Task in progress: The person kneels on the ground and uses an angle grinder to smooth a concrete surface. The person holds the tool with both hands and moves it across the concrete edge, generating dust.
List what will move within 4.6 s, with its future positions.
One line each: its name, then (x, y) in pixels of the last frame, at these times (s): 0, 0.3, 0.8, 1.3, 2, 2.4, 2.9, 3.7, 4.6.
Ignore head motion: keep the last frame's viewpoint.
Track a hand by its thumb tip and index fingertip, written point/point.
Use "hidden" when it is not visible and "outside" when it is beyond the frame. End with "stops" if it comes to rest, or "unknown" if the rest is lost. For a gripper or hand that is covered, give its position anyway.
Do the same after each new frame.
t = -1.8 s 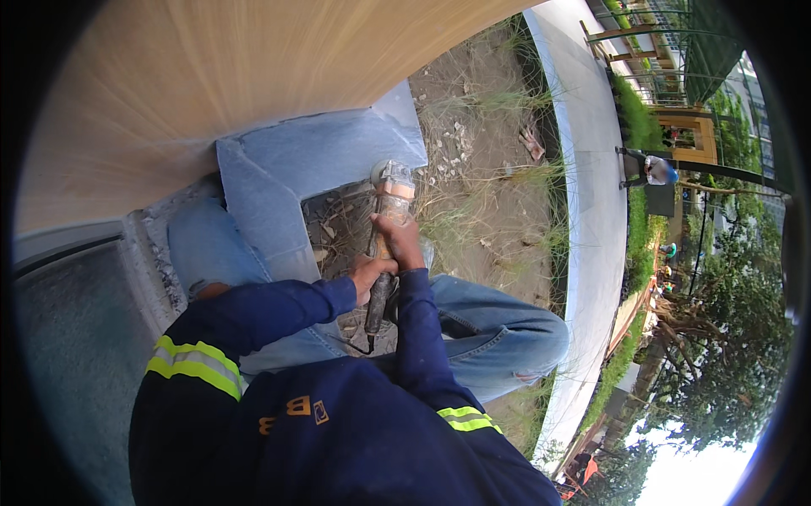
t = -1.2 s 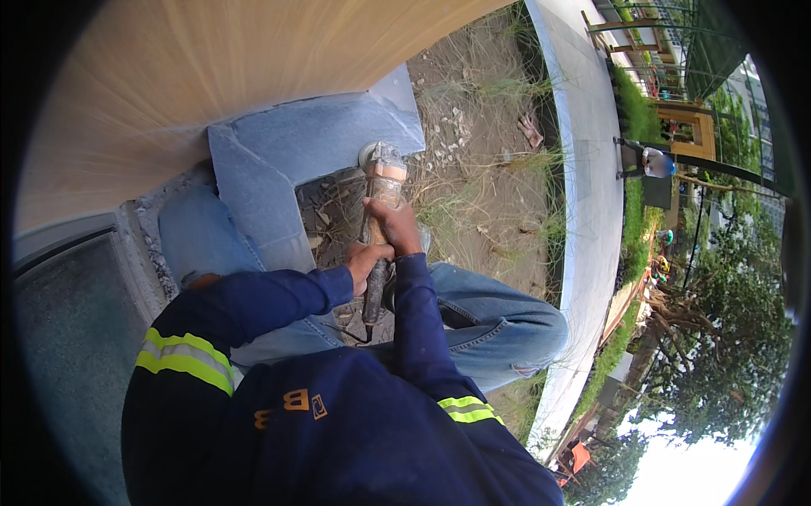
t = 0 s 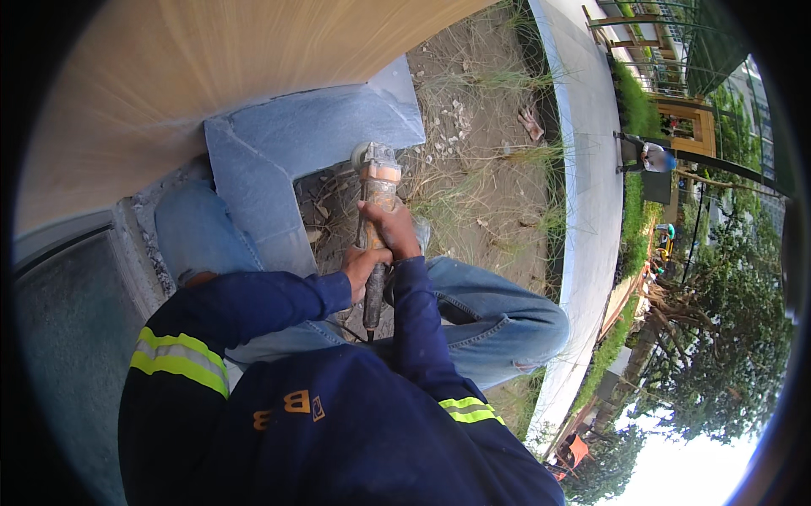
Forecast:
dusty orange angle grinder: (376, 215) (377, 216) (373, 219) (396, 211) (397, 204) (366, 209) (360, 211) (382, 208) (395, 206)
left hand: (390, 259)/(390, 260) (391, 257)/(392, 257) (385, 261)/(386, 257) (402, 248)/(401, 246) (401, 241)/(398, 239) (378, 242)/(377, 237) (376, 242)/(375, 239) (395, 234)/(392, 232) (406, 228)/(402, 227)
right hand: (363, 204)/(370, 200) (365, 203)/(371, 200) (359, 206)/(367, 201) (384, 194)/(389, 194) (388, 187)/(394, 188) (353, 194)/(360, 188) (347, 199)/(355, 188) (372, 187)/(375, 187) (386, 183)/(388, 183)

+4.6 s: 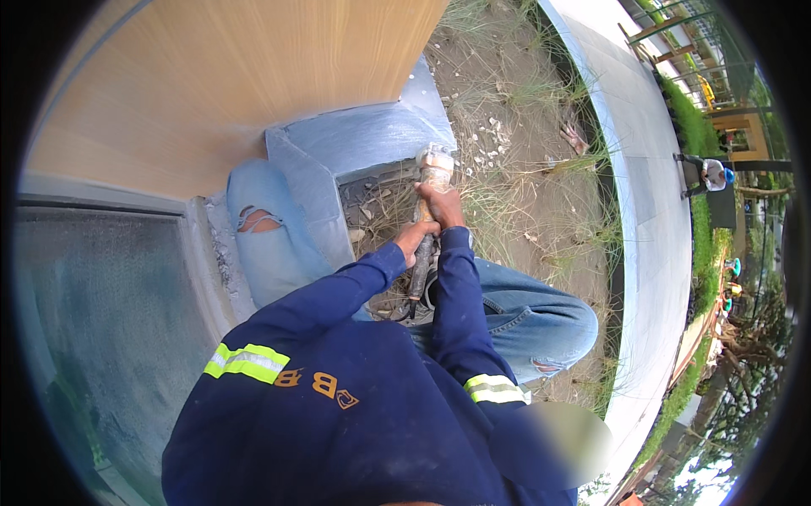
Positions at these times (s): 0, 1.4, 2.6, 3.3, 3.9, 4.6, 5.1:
dusty orange angle grinder: (428, 209) (389, 219) (395, 214) (373, 211) (369, 212) (386, 205) (382, 208)
left hand: (438, 229)/(436, 230) (407, 244)/(409, 244) (409, 239)/(411, 238) (393, 234)/(394, 235) (390, 233)/(392, 235) (403, 232)/(403, 231) (401, 234)/(402, 233)
right hand: (417, 185)/(423, 190) (370, 207)/(379, 206) (378, 196)/(385, 199) (358, 200)/(368, 198) (354, 202)/(364, 201) (369, 194)/(379, 196) (364, 198)/(375, 200)

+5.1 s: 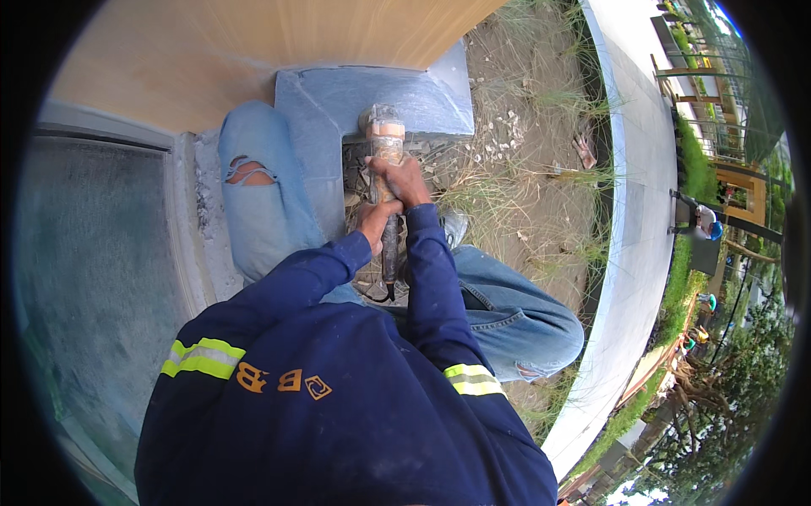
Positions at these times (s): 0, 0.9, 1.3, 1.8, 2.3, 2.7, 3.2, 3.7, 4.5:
dusty orange angle grinder: (387, 175) (424, 171) (376, 166) (371, 168) (390, 156) (396, 167) (392, 175) (390, 173) (384, 168)
left hand: (402, 205)/(402, 205) (434, 192)/(431, 194) (393, 192)/(394, 193) (389, 198)/(390, 200) (405, 181)/(405, 184) (408, 193)/(407, 195) (406, 204)/(406, 205) (403, 206)/(404, 204) (398, 199)/(400, 201)
right hand: (371, 161)/(380, 165) (416, 145)/(422, 153) (362, 151)/(372, 152) (357, 155)/(367, 153) (375, 139)/(384, 145) (381, 149)/(388, 154) (376, 160)/(383, 164) (375, 160)/(383, 162) (370, 155)/(379, 157)

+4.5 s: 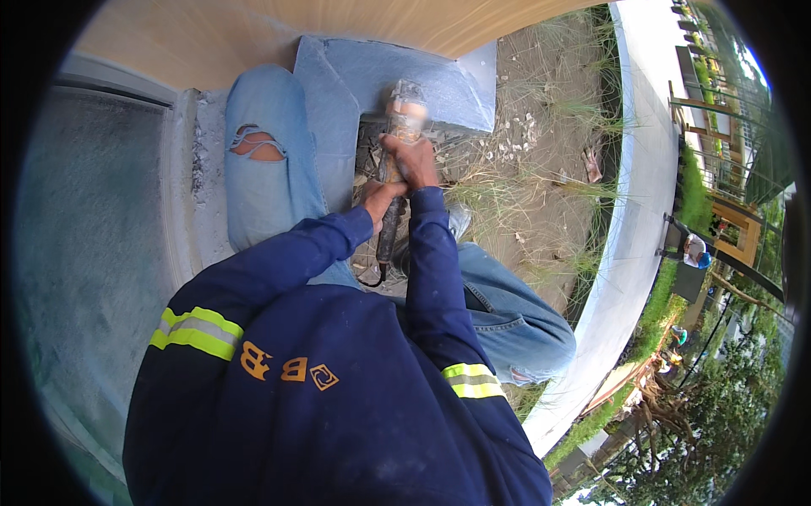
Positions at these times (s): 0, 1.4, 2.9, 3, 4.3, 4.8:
dusty orange angle grinder: (397, 154) (405, 146) (370, 128) (367, 123) (409, 124) (402, 140)
left hand: (407, 188)/(408, 190) (410, 172)/(409, 173) (372, 155)/(387, 155) (371, 152)/(386, 151) (340, 270)/(339, 250) (356, 242)/(355, 233)
right hand: (385, 139)/(393, 142) (392, 124)/(398, 131) (355, 113)/(400, 95) (354, 108)/(399, 89) (393, 98)/(420, 86) (384, 118)/(412, 104)

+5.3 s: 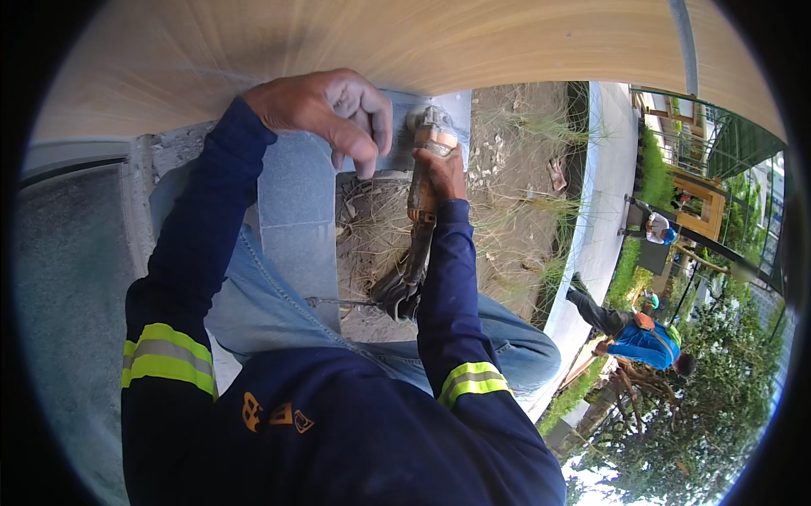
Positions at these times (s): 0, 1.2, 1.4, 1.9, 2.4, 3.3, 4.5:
dusty orange angle grinder: (426, 185) (411, 194) (430, 191) (412, 190) (411, 195) (418, 183) (433, 216)
left hand: (369, 164)/(378, 159) (369, 80)/(346, 71) (377, 79)/(353, 71) (376, 77)/(351, 75) (369, 73)/(347, 71) stops
right hand: (417, 151)/(441, 140) (399, 168)/(425, 153) (423, 162)/(447, 152) (398, 166)/(423, 152) (399, 169)/(424, 156) (407, 155)/(434, 144) (428, 187)/(452, 179)

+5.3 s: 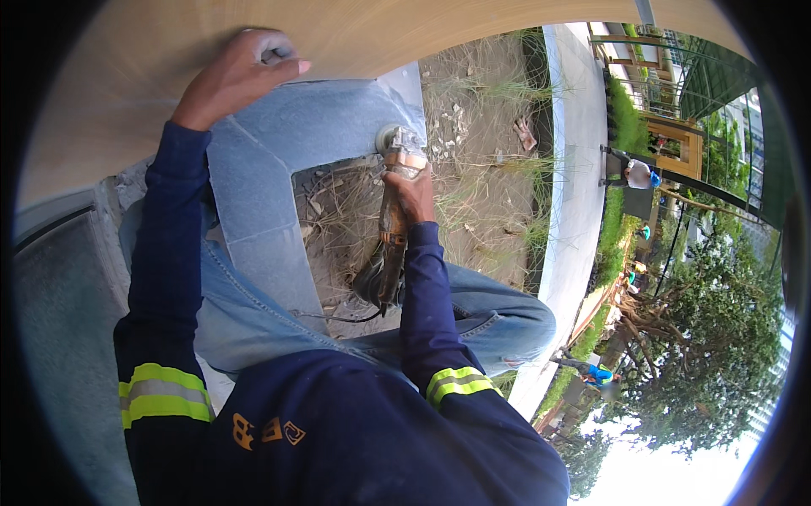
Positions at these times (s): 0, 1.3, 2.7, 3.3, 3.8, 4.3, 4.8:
dusty orange angle grinder: (398, 200) (419, 193) (421, 187) (419, 179) (401, 186) (406, 201) (420, 199)
right hand: (387, 173)/(412, 161) (409, 165)/(431, 158) (411, 158)/(433, 152) (410, 150)/(435, 144) (392, 158)/(415, 147) (397, 173)/(419, 164) (412, 171)/(435, 166)

